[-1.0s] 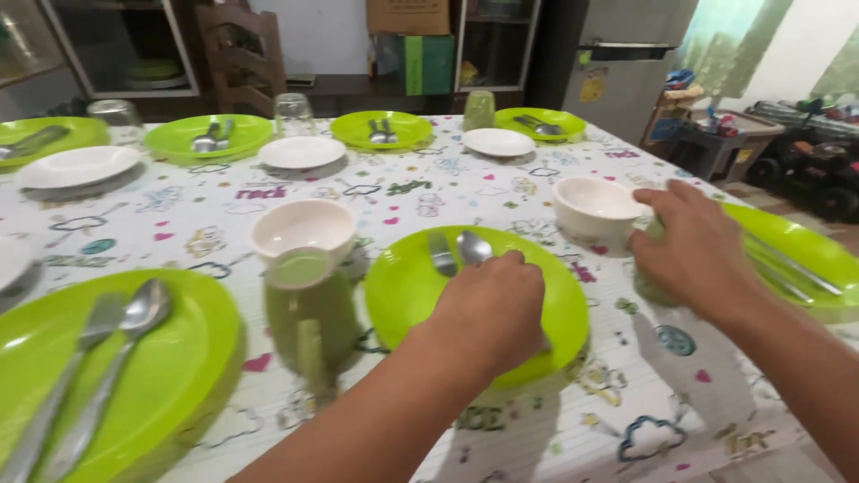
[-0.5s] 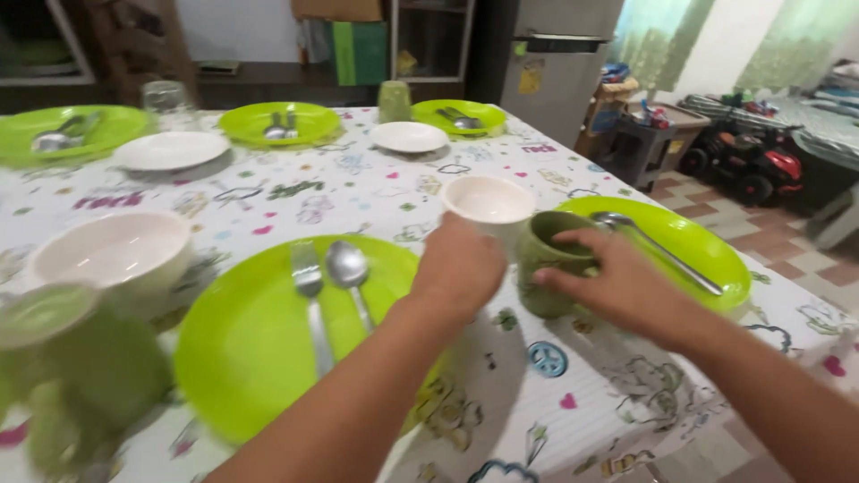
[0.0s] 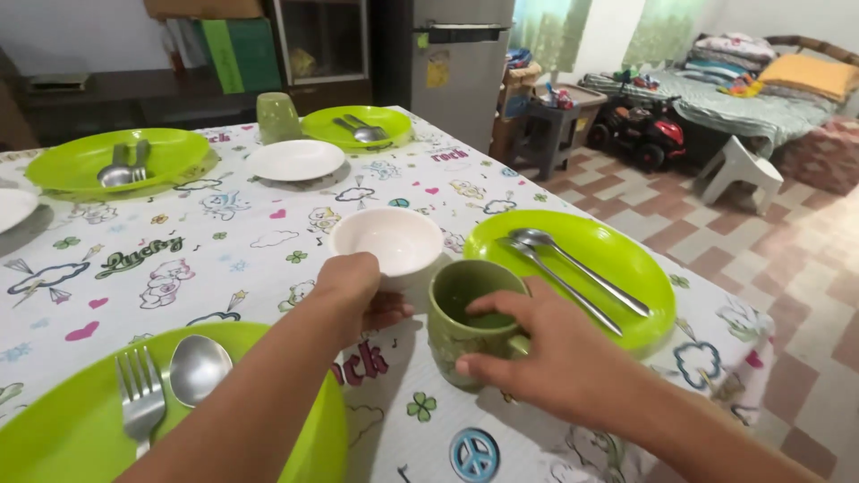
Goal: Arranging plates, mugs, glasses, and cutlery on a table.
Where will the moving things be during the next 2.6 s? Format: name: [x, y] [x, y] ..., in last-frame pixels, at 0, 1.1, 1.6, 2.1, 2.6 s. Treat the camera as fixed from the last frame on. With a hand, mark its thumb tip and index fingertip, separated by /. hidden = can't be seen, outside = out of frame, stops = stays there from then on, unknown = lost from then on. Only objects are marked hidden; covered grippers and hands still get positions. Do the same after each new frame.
green floral mug: [475, 322] [447, 271] [432, 315] stops
left hand: [370, 267]/[395, 285] [465, 259]/[385, 259] [464, 294]/[388, 264] [470, 303]/[386, 274] [456, 292]/[375, 267]
right hand: [463, 371]/[475, 314] [481, 237]/[444, 260] [462, 306]/[443, 354] [482, 315]/[454, 324] [471, 294]/[455, 316]

